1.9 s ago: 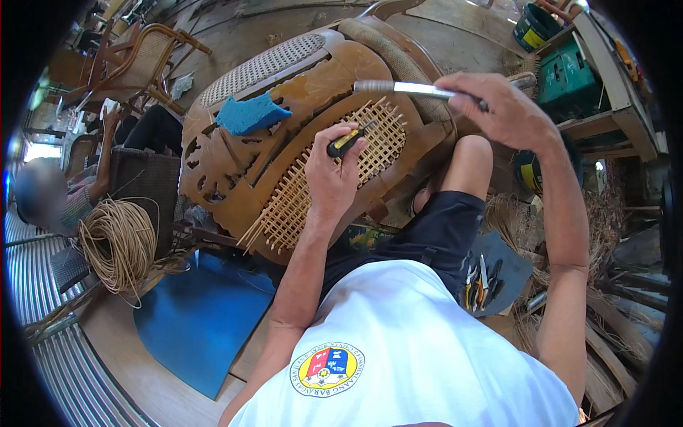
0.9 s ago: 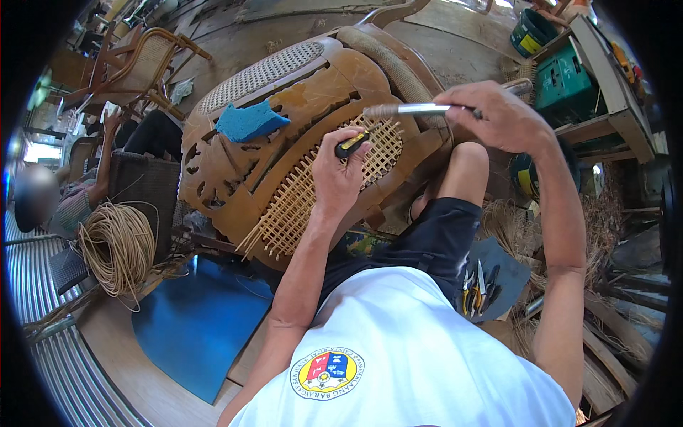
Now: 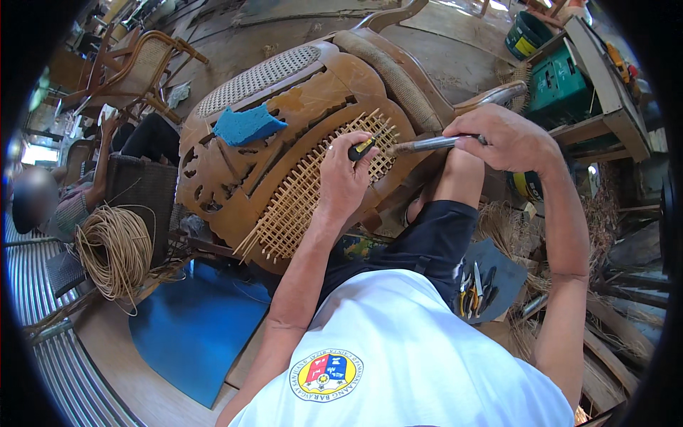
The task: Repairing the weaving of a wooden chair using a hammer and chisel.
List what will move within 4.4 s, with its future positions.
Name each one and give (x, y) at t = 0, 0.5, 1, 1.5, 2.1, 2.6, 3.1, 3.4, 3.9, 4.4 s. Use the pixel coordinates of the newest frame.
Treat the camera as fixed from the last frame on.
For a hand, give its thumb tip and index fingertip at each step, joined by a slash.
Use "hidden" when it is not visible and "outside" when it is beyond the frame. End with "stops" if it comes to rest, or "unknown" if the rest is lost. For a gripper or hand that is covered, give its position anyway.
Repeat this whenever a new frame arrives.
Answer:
black and yellow handled chisel: (365, 147) (342, 158) (364, 152) (345, 157) (339, 163) (336, 162) (352, 153) (332, 158) (338, 167) (347, 168)
metal hammer with silver shaft: (435, 143) (437, 151) (423, 144) (421, 158) (400, 120) (403, 109) (405, 131) (409, 108) (400, 123) (418, 119)
left hand: (374, 150)/(363, 139) (354, 160)/(339, 150) (373, 155)/(361, 144) (357, 160)/(342, 152) (350, 164)/(337, 156) (351, 164)/(336, 155) (363, 157)/(350, 146) (343, 161)/(329, 152) (349, 170)/(336, 159) (360, 171)/(346, 159)
right hand: (462, 142)/(452, 130) (464, 151)/(455, 140) (451, 153)/(444, 142) (452, 159)/(441, 147) (437, 132)/(422, 118) (441, 120)/(429, 107) (438, 134)/(427, 120) (447, 115)/(435, 102) (438, 127)/(426, 111) (457, 124)/(444, 110)

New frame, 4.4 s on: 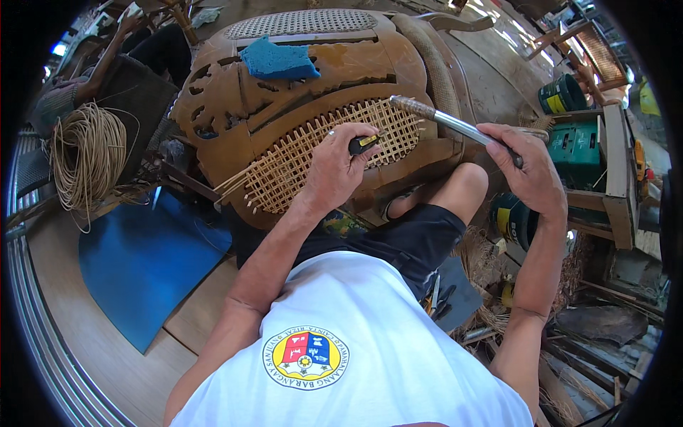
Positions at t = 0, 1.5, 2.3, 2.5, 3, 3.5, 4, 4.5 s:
black and yellow handled chisel: (367, 142) (375, 151) (364, 146) (374, 145) (379, 140) (334, 137) (369, 135) (374, 131)
metal hammer with silver shaft: (457, 125) (454, 170) (450, 117) (451, 114) (457, 115) (469, 114) (455, 117) (449, 105)
left hand: (378, 149)/(370, 133) (385, 156)/(376, 142) (375, 154)/(366, 139) (382, 150)/(373, 136) (386, 144)/(378, 132) (346, 145)/(333, 131) (379, 139)/(369, 126) (382, 136)/(373, 122)
right hand: (492, 145)/(483, 127) (483, 182)/(475, 167) (480, 141)/(471, 123) (482, 134)/(474, 115) (488, 137)/(479, 117) (500, 136)/(494, 117) (483, 136)/(476, 117) (477, 127)/(470, 110)

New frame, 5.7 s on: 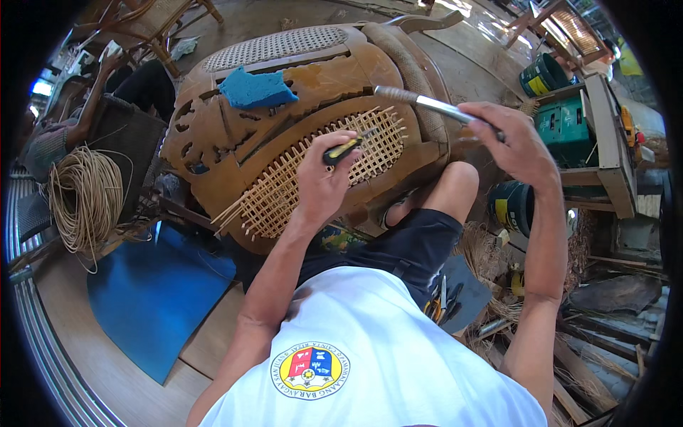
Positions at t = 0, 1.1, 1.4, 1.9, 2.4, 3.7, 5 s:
black and yellow handled chisel: (347, 148) (338, 162) (346, 159) (341, 158) (326, 164) (326, 167) (300, 180)
metal hammer with silver shaft: (441, 108) (417, 117) (414, 123) (407, 129) (402, 143) (395, 131) (388, 124)
left hand: (357, 152)/(346, 140) (347, 168)/(336, 156) (356, 165)/(346, 151) (348, 167)/(339, 154) (336, 171)/(327, 157) (334, 174)/(325, 161) (312, 185)/(301, 172)
right hand: (473, 126)/(464, 110) (454, 130)/(443, 113) (448, 135)/(438, 120) (445, 142)/(434, 127) (440, 142)/(430, 127) (438, 143)/(425, 129) (432, 135)/(418, 121)

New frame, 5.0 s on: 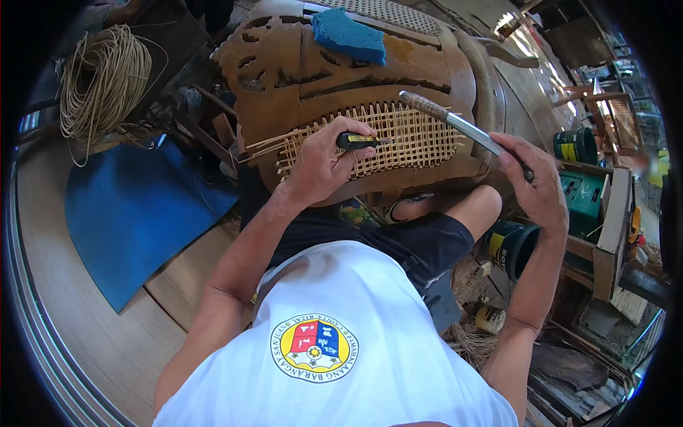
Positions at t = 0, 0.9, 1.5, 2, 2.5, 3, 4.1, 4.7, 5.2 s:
black and yellow handled chisel: (362, 141) (388, 151) (397, 140) (403, 144) (407, 142) (415, 138) (432, 134) (387, 113) (418, 131)
metal hammer with silver shaft: (467, 129) (461, 201) (483, 166) (481, 146) (484, 133) (485, 139) (506, 129) (535, 122) (499, 134)
left hand: (371, 151)/(366, 133) (393, 160)/(391, 143) (404, 149)/(398, 133) (407, 150)/(404, 134) (413, 148)/(409, 134) (421, 147)/(419, 133) (439, 143)/(436, 128) (399, 122)/(389, 107) (423, 140)/(420, 124)
right hand: (502, 157)/(493, 140) (490, 209)/(484, 195) (508, 187)/(503, 171) (504, 164)/(499, 149) (505, 157)/(501, 141) (509, 156)/(504, 141) (522, 152)/(518, 139) (548, 163)/(545, 143) (521, 155)/(517, 142)

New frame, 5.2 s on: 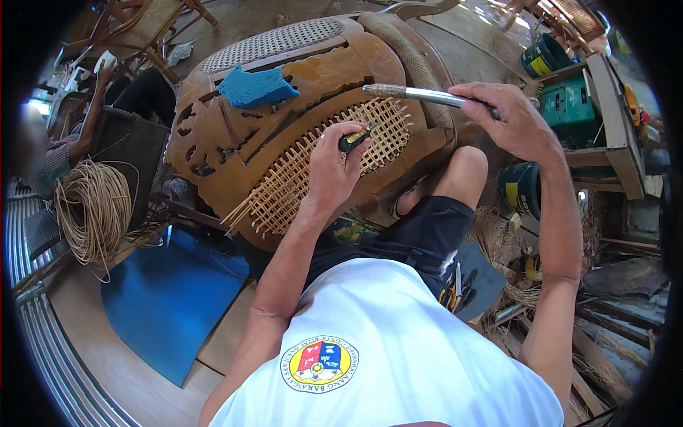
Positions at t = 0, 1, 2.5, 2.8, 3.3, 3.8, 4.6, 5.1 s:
black and yellow handled chisel: (357, 137) (353, 134) (343, 140) (329, 148) (329, 154) (331, 149) (321, 162) (315, 164)
metal hammer with silver shaft: (432, 96) (427, 99) (411, 122) (414, 107) (404, 111) (411, 104) (404, 111) (400, 112)
left hand: (367, 141)/(355, 129) (366, 137)/(354, 125) (354, 145)/(341, 133) (344, 152)/(330, 138) (343, 159)/(331, 147) (346, 154)/(333, 141) (333, 165)/(320, 154) (326, 168)/(313, 158)
right hand: (464, 104)/(457, 93) (462, 108)/(452, 96) (445, 117)/(434, 105) (454, 109)/(443, 98) (445, 114)/(433, 102) (450, 111)/(438, 99) (444, 115)/(431, 101) (444, 114)/(430, 99)

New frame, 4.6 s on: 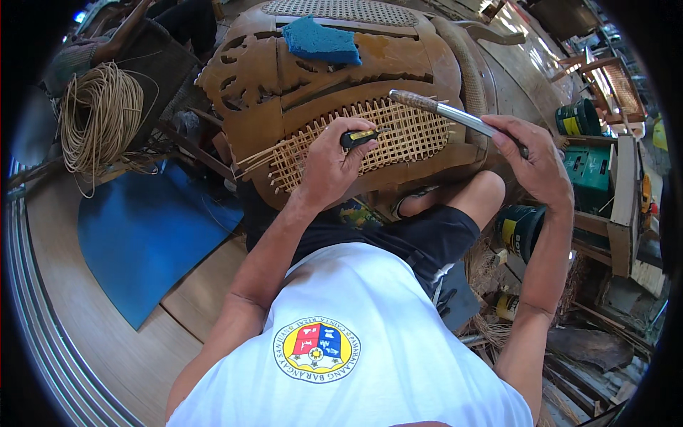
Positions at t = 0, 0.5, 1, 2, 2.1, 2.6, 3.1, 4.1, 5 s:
black and yellow handled chisel: (363, 136) (357, 135) (339, 125) (360, 124) (366, 118) (372, 115) (378, 116) (390, 114) (402, 105)
metal hammer with silver shaft: (460, 117) (457, 116) (462, 101) (460, 106) (472, 94) (469, 95) (455, 115) (463, 114) (485, 93)
left hand: (374, 142)/(365, 127) (366, 143)/(357, 128) (352, 129)/(341, 116) (372, 130)/(363, 116) (375, 124)/(367, 110) (382, 121)/(373, 106) (386, 124)/(379, 110) (401, 121)/(394, 106) (412, 111)/(403, 97)
right hand: (496, 135)/(486, 118) (496, 133)/(487, 116) (499, 119)/(490, 102) (492, 125)/(482, 109) (502, 117)/(492, 101) (497, 112)/(490, 97) (487, 123)/(478, 108) (492, 119)/(486, 107) (508, 107)/(503, 92)

